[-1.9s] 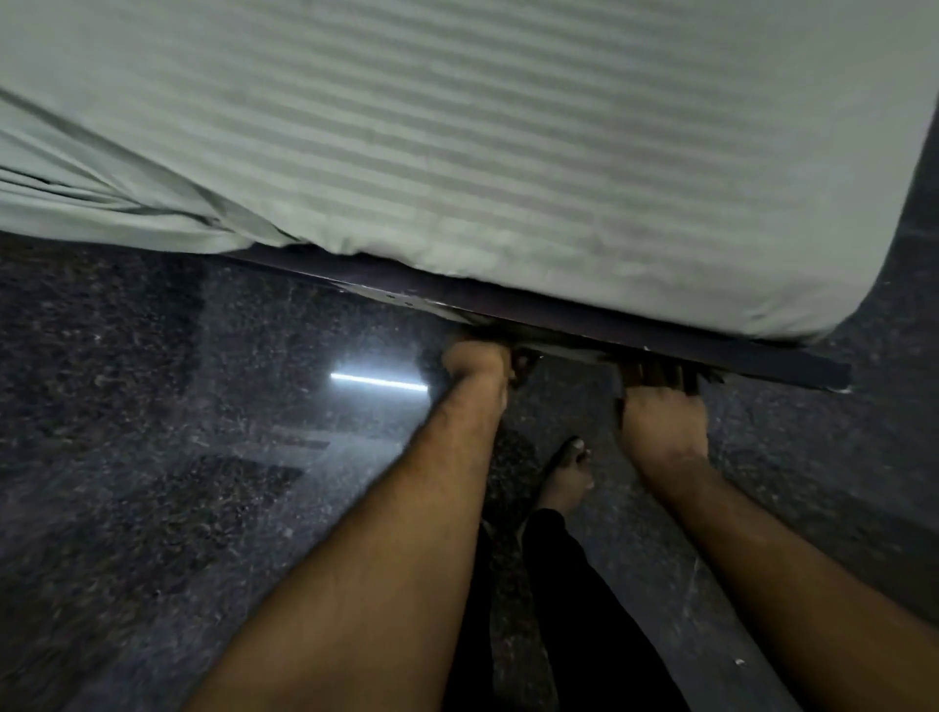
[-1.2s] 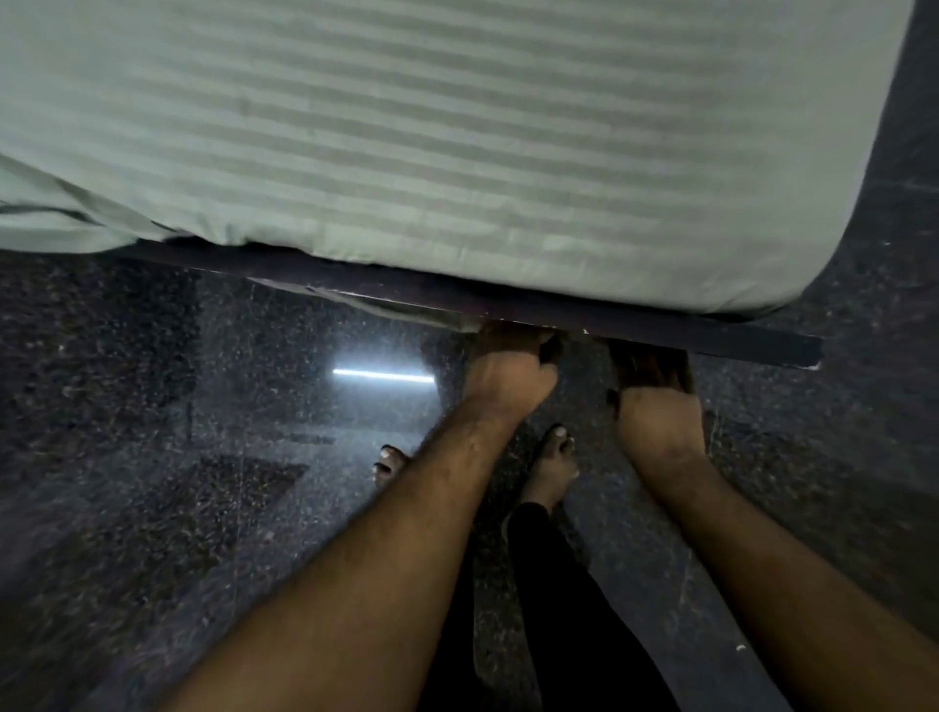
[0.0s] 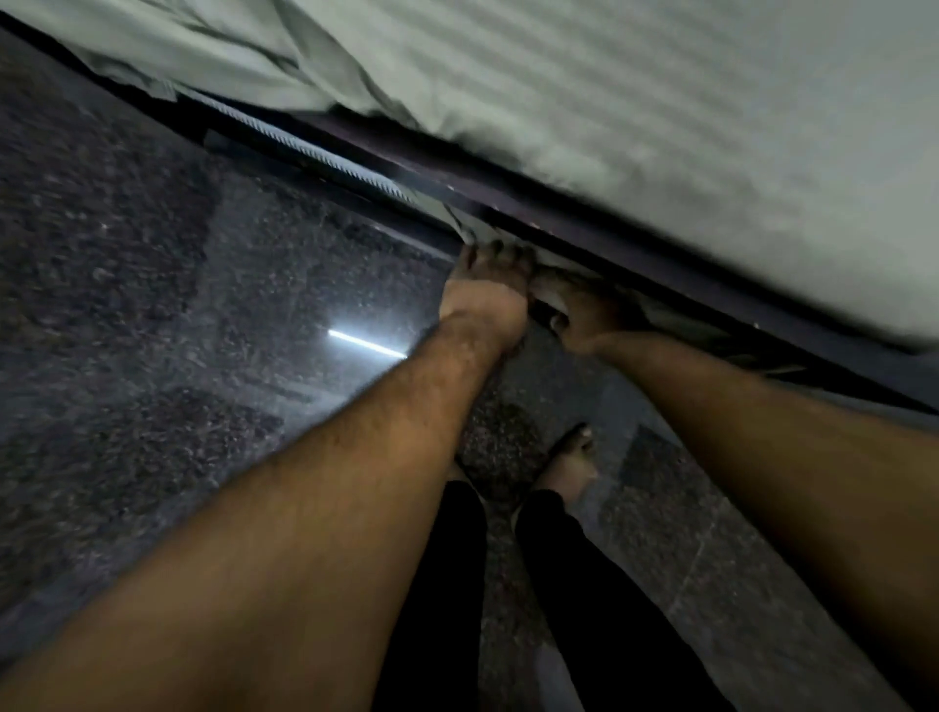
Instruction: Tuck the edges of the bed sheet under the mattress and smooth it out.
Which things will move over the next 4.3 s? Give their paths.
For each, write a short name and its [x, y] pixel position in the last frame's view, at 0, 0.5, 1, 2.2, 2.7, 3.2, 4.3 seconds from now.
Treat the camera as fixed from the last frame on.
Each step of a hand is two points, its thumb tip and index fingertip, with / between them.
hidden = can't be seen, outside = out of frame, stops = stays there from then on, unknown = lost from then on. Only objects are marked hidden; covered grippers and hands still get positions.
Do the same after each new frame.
striped beige bed sheet: [631, 103] [647, 120] [662, 135] outside outside outside outside

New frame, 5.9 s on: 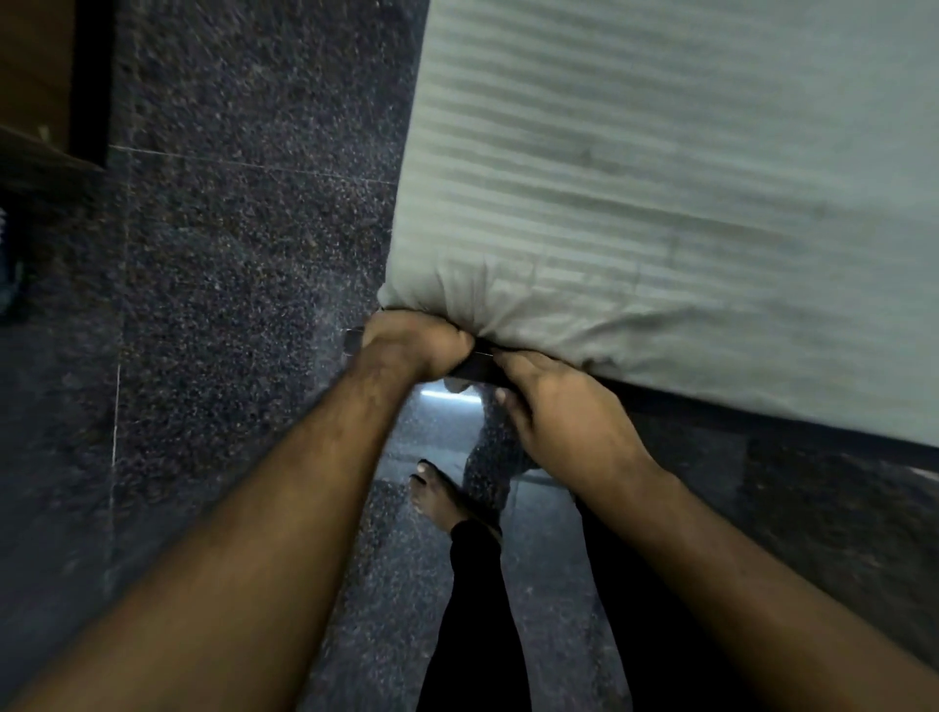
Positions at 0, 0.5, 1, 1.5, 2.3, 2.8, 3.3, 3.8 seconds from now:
striped beige bed sheet: [675, 191] [661, 180] [624, 181] [682, 162] [676, 46] outside outside outside
left hand: [466, 328]/[448, 326] [400, 325]/[389, 315] [350, 327]/[351, 327] [407, 250]/[392, 245] [435, 96]/[436, 57] outside outside outside
right hand: [500, 392]/[496, 366] [466, 342]/[473, 299] [443, 349]/[454, 340] [483, 216]/[499, 168] [442, 110]/[481, 48] outside outside outside

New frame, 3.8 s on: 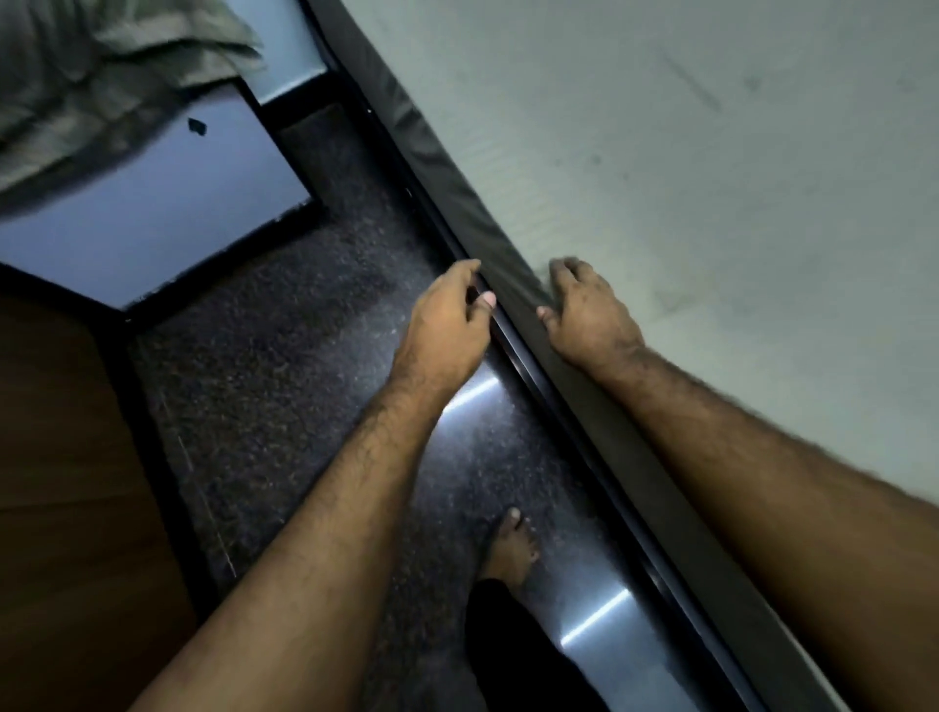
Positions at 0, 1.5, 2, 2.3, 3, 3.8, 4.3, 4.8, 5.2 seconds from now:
striped beige bed sheet: [719, 220] outside outside outside outside outside outside outside outside
left hand: [487, 293]/[482, 265] outside outside outside outside outside outside outside outside
right hand: [541, 308]/[552, 262] outside outside outside outside outside outside outside outside

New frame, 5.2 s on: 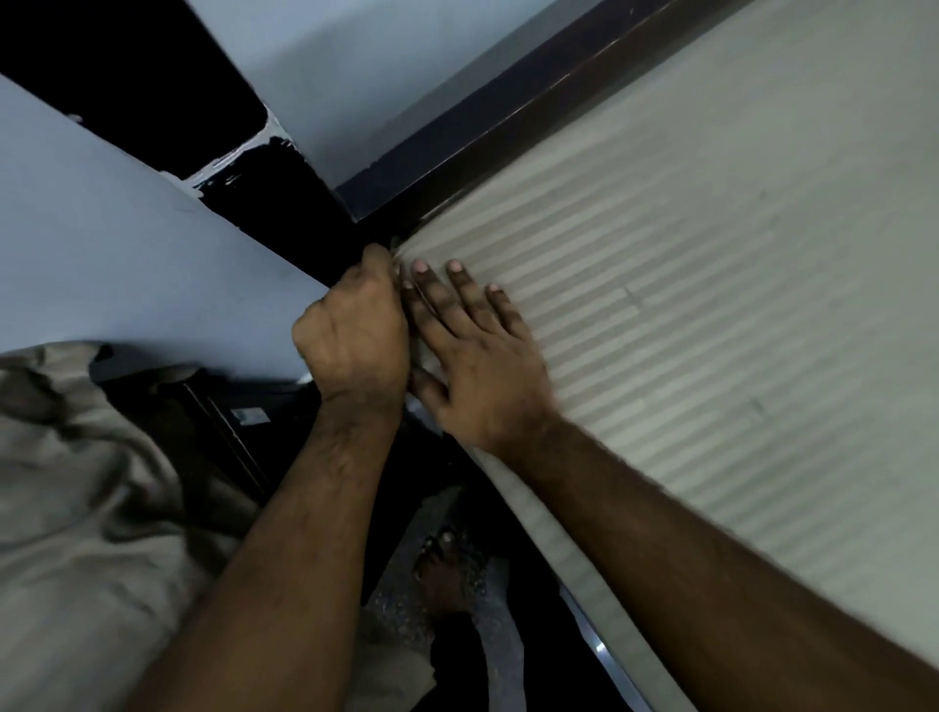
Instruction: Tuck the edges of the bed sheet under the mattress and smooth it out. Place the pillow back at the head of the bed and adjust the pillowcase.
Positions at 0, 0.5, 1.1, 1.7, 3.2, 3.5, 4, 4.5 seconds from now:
striped beige bed sheet: [719, 323] [790, 320] [777, 335] stops
left hand: [389, 284]/[376, 293] [458, 328]/[403, 282] [691, 484]/[697, 427] outside unknown
right hand: [408, 363]/[412, 286] [622, 340]/[692, 325] [863, 566]/[858, 517] outside unknown

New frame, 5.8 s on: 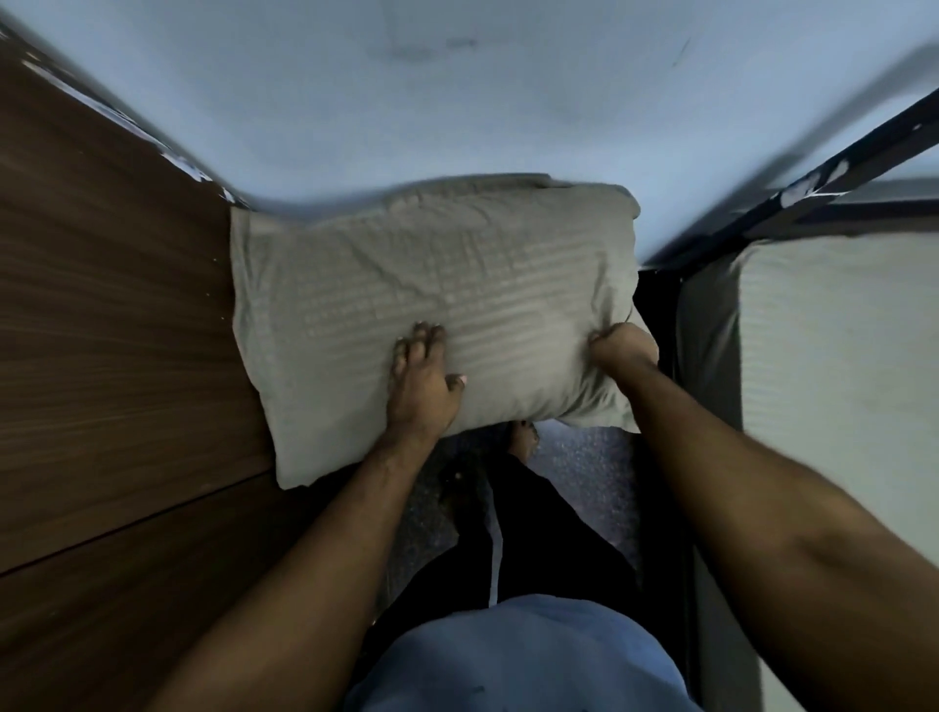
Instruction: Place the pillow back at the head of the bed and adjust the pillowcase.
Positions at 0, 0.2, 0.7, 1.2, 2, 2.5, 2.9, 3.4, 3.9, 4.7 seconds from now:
pillow in beige pillowcase: [437, 316] [436, 330] [575, 407] outside hidden hidden outside outside outside outside
left hand: [461, 377]/[435, 327] [498, 425]/[500, 346] [491, 467]/[509, 404] outside unknown
right hand: [595, 337]/[609, 345] [601, 313]/[612, 335] [762, 366]/[802, 438] unknown

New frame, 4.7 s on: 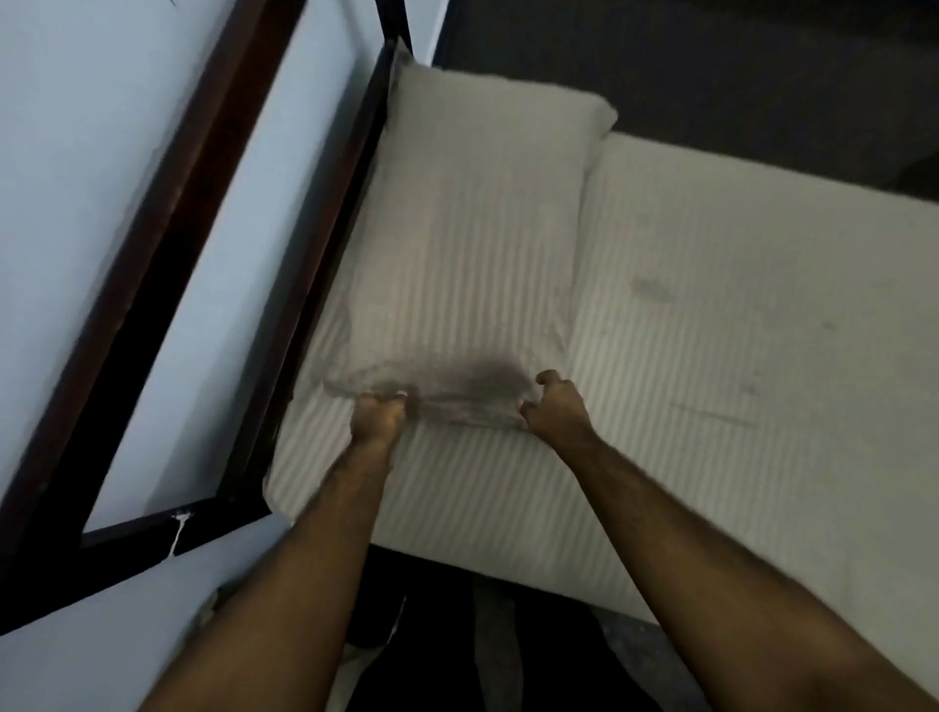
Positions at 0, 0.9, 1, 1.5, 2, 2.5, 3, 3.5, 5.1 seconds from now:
pillow in beige pillowcase: [469, 242] [450, 270] [441, 279] [440, 339] [444, 367] [441, 346] [461, 247] stops
left hand: [411, 393]/[398, 405] [293, 366]/[308, 359] [266, 380]/[283, 369] [288, 504]/[294, 501] [321, 535]/[301, 500] [326, 499]/[313, 486] [289, 683]/[287, 666] outside unknown
right hand: [517, 404]/[540, 386] [518, 416]/[527, 444] [514, 430]/[528, 457] [506, 512]/[523, 513] [528, 513]/[547, 488] [491, 509]/[522, 462] [386, 627]/[395, 585] outside unknown

